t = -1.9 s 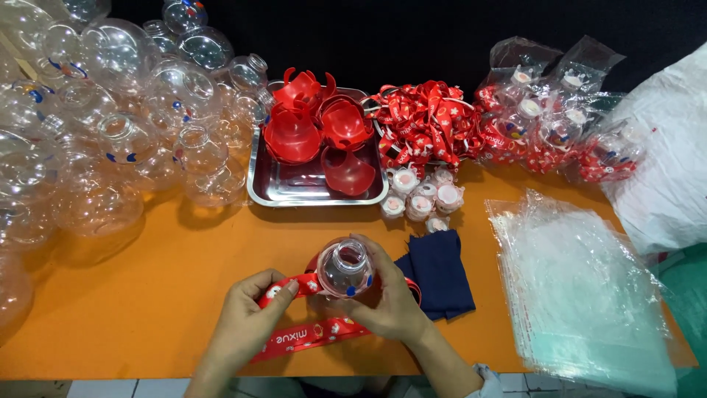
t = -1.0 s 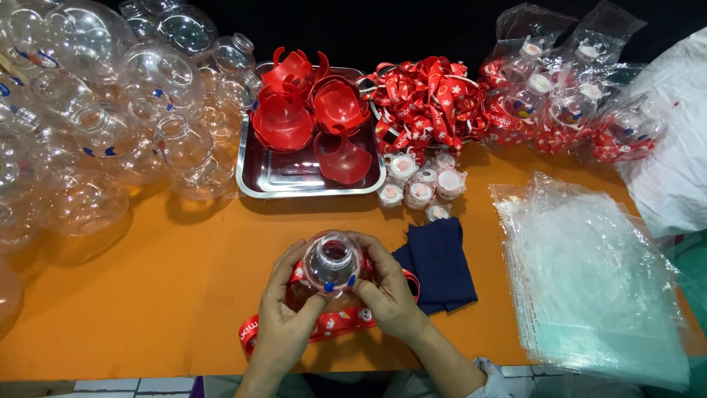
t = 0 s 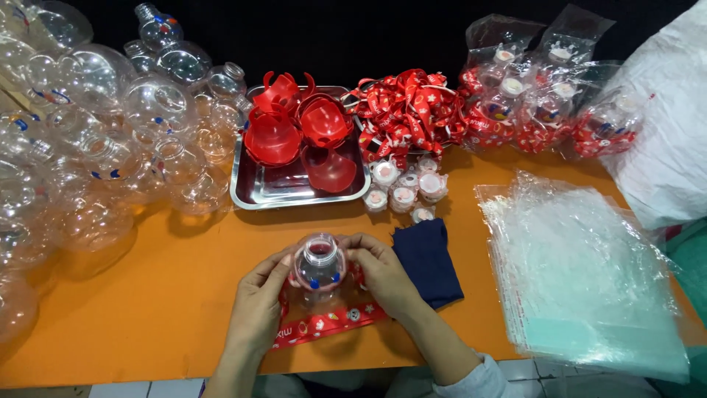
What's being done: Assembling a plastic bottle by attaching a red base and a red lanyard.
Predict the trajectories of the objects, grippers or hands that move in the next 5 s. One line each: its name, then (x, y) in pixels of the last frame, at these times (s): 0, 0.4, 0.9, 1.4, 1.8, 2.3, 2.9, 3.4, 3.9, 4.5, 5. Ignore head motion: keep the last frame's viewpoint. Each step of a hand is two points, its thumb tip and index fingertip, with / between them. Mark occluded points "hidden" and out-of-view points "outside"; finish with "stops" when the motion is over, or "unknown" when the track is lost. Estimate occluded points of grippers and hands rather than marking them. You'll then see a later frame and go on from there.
clear plastic bottle with red base: (319, 270) (334, 302) (323, 318) (326, 271) (326, 272) (331, 265) (332, 267) (330, 264) (328, 268) stops
red printed lanyard: (323, 323) (254, 321) (249, 316) (318, 324) (318, 324) (315, 323) (311, 325) (309, 325) (314, 325) (319, 318) (322, 320)
left hand: (290, 259)/(302, 247) (305, 291)/(312, 263) (306, 299)/(318, 258) (296, 248)/(316, 241) (299, 279)/(300, 256) (310, 283)/(306, 300) (306, 275)/(310, 288) (301, 262)/(302, 275) (296, 256)/(298, 265) (336, 304)/(320, 242) (332, 303)/(329, 240)
right hand: (349, 252)/(341, 253) (356, 281)/(338, 257) (336, 292)/(320, 258) (359, 251)/(339, 238) (359, 254)/(348, 247) (313, 275)/(325, 228) (320, 265)/(327, 233) (312, 284)/(330, 219) (346, 304)/(352, 245) (352, 266)/(344, 244) (361, 254)/(357, 255)

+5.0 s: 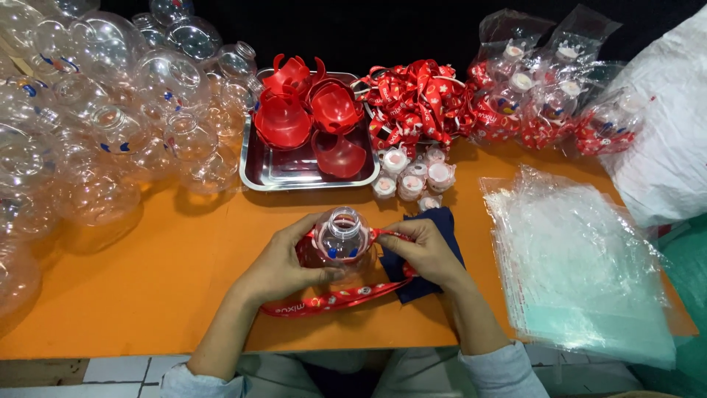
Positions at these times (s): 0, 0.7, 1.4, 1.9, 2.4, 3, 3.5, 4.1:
red printed lanyard: (337, 297) (337, 300) (331, 258) (330, 263) (331, 265) (330, 281) (325, 277) (359, 230)
folded navy cloth: (428, 252) (428, 252) (428, 252) (428, 252) (428, 252) (428, 252) (428, 252) (420, 289)
left hand: (348, 280)/(346, 219) (306, 265)/(316, 236) (234, 249)/(245, 223) (232, 261)/(239, 242) (225, 265)/(241, 252) (290, 288)/(288, 276) (303, 295)/(302, 291) (316, 251)/(303, 236)
right hand: (376, 235)/(371, 237) (404, 239)/(405, 244) (421, 258)/(425, 251) (433, 245)/(434, 229) (433, 240)/(429, 229) (401, 270)/(408, 259) (385, 288)/(383, 281) (412, 250)/(416, 203)

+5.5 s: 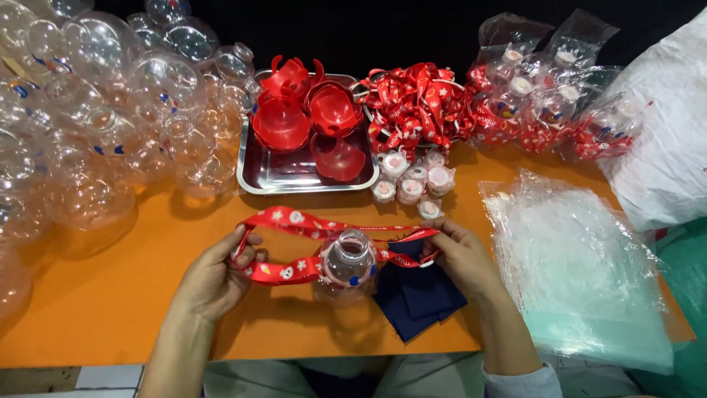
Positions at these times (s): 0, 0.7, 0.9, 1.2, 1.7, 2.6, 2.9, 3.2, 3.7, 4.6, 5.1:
clear plastic bottle with red base: (347, 266) (346, 263) (343, 265) (348, 264) (346, 263) (357, 256) (345, 260) (351, 263) stops
red printed lanyard: (331, 234) (335, 230) (332, 233) (338, 231) (339, 229) (347, 230) (348, 229) (349, 227) (345, 226) (331, 245) (321, 259)
left hand: (240, 228)/(258, 236) (245, 231)/(234, 247) (244, 235)/(241, 249) (258, 238)/(262, 242) (235, 231)/(230, 245) (241, 238)/(240, 244) (248, 235)/(245, 247) (264, 243)/(257, 239) (239, 220)/(245, 232) (220, 256)/(239, 228) (267, 301)/(262, 265)
right hand: (427, 234)/(420, 227) (433, 212)/(425, 229) (429, 214)/(429, 230) (431, 201)/(423, 233) (441, 203)/(417, 206) (447, 216)/(447, 205) (446, 213)/(447, 233) (445, 203)/(431, 205) (445, 203)/(431, 219) (445, 221)/(437, 228) (456, 254)/(430, 253)

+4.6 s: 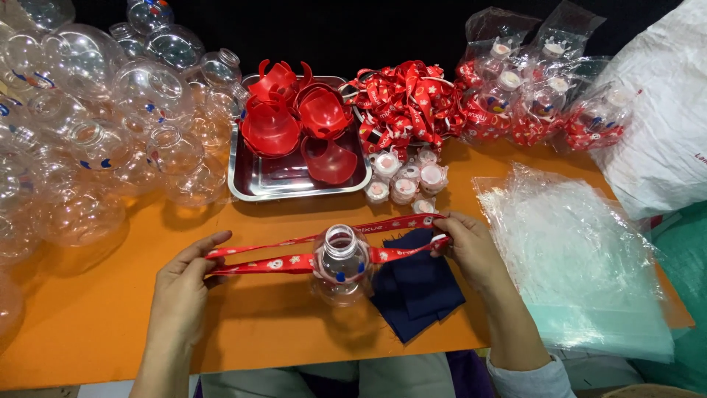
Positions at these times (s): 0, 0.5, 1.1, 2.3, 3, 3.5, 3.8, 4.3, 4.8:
red printed lanyard: (323, 251) (314, 265) (309, 276) (312, 292) (332, 309) (337, 304) (337, 304) (337, 299) (337, 292)
left hand: (209, 267)/(228, 238) (260, 311)/(253, 274) (295, 324)/(285, 280) (312, 339)/(295, 301) (330, 326)/(326, 307) (335, 330)/(341, 313) (337, 318)/(341, 315) (333, 319)/(345, 319) (335, 310)/(340, 307)
right hand: (437, 220)/(430, 228) (450, 254)/(424, 253) (387, 306)/(380, 297) (390, 317)/(386, 303) (367, 325)/(361, 310) (354, 322)/(356, 307) (349, 323)/(353, 308) (347, 322)/(356, 305) (348, 321)/(350, 308)

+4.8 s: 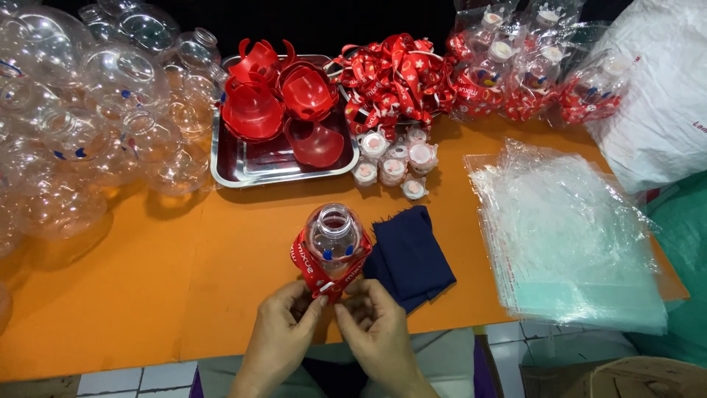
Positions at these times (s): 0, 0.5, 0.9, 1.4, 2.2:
clear plastic bottle with red base: (333, 241) (333, 239) (332, 236) (330, 235) (327, 227)
red printed lanyard: (325, 279) (319, 271) (319, 267) (317, 263) (316, 251)
left hand: (323, 296)/(329, 293) (314, 291)/(288, 234) (316, 287)/(301, 228) (318, 284)/(316, 207) (334, 272)/(313, 197)
right hand: (336, 307)/(338, 294) (311, 291)/(364, 211) (310, 288)/(347, 211) (321, 285)/(349, 209) (330, 275)/(355, 202)

